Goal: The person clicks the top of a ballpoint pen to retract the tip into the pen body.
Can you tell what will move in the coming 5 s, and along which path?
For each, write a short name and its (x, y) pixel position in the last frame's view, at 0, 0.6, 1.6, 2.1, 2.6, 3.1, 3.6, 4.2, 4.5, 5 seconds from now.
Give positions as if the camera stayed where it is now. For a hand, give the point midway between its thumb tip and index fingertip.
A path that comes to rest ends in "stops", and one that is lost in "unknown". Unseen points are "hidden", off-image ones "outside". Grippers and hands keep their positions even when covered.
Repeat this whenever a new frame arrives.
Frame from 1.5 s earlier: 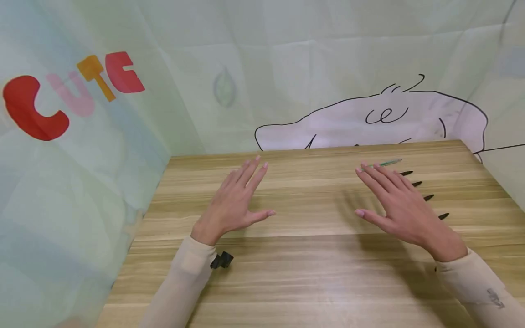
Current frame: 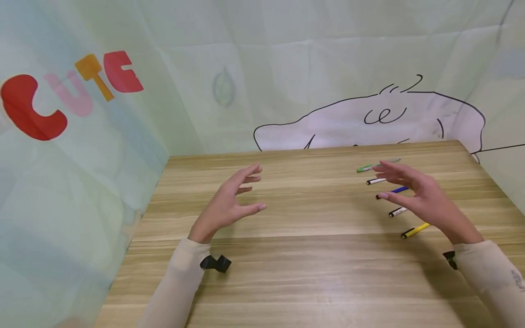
right hand: (369, 180) (377, 175) (378, 165) (377, 162) (375, 163) (370, 162) (367, 163) stops

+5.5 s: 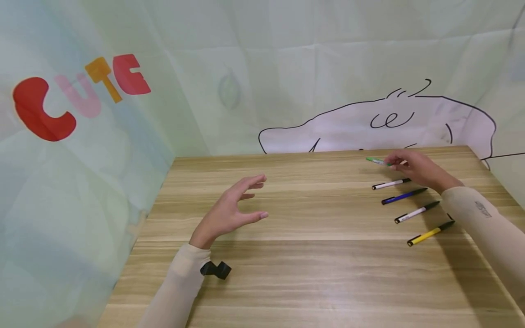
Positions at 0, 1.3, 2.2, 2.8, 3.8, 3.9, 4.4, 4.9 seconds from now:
green ballpoint pen: (386, 165) (386, 166) (372, 170) (367, 172) (359, 173) (357, 173) (352, 174) (348, 174)
left hand: (257, 195) (260, 195) (265, 191) (277, 185) (303, 173) (306, 172) (316, 171) (326, 171)
right hand: (376, 166) (372, 168) (358, 173) (354, 176) (345, 178) (343, 178) (339, 178) (334, 178)

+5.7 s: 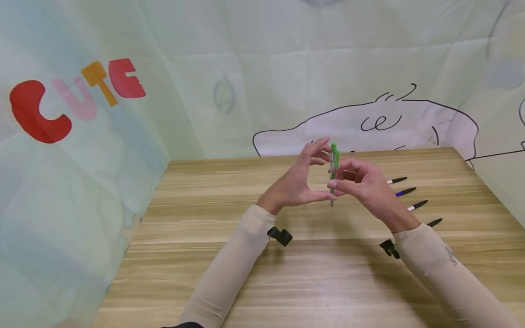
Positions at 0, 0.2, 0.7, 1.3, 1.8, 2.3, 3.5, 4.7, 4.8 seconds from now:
left hand: (321, 169) (322, 171) (324, 170) (324, 174) (325, 172) (325, 171) (322, 170) (300, 177) (299, 178)

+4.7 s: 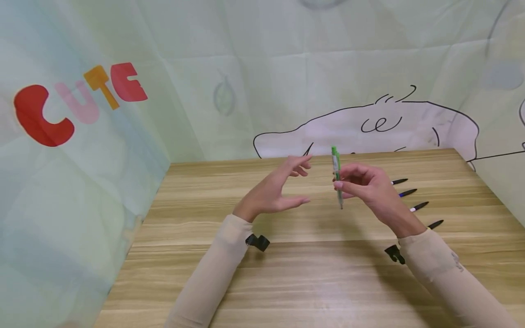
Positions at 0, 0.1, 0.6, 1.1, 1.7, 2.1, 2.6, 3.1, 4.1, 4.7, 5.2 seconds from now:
green ballpoint pen: (338, 177) (342, 177) (348, 177) (359, 173) (371, 168) (372, 167) (375, 167) (373, 168) (377, 170) (376, 175) (371, 176)
left hand: (300, 179) (299, 179) (284, 184) (269, 189) (250, 192) (246, 193) (243, 196) (242, 198) (241, 203) stops
right hand: (324, 181) (327, 180) (334, 179) (346, 174) (356, 171) (358, 171) (361, 170) (364, 172) (369, 173) stops

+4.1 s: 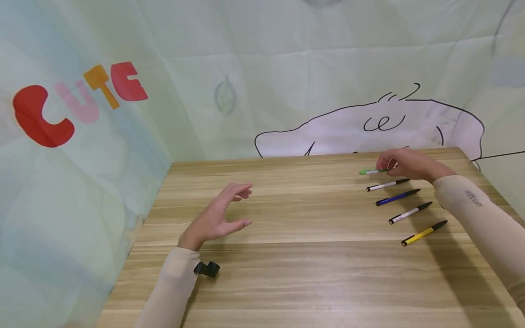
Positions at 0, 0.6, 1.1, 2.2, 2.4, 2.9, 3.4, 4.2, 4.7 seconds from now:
white and black ballpoint pen: (388, 184) (388, 184) (388, 184) (387, 186) (386, 185) (387, 182) (390, 180) (382, 178) (376, 175)
left hand: (242, 203) (238, 205) (239, 205) (240, 206) (240, 206) (242, 205) (248, 201) (261, 193) (270, 188)
right hand: (371, 173) (372, 177) (371, 176) (371, 187) (372, 187) (374, 183) (374, 180) (366, 178) (361, 177)

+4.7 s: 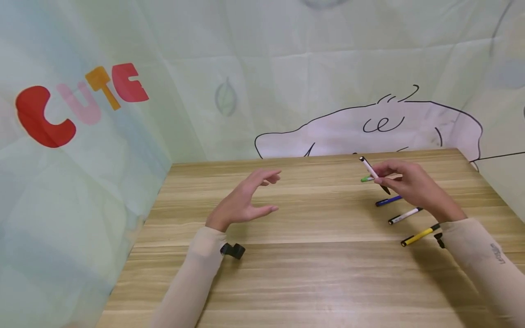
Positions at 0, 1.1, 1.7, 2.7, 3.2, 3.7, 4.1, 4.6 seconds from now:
white and black ballpoint pen: (375, 175) (357, 172) (347, 171) (335, 169) stops
left hand: (270, 189) (294, 177) (308, 170) (322, 166) stops
right hand: (360, 178) (342, 175) (333, 175) (323, 174) (320, 174) stops

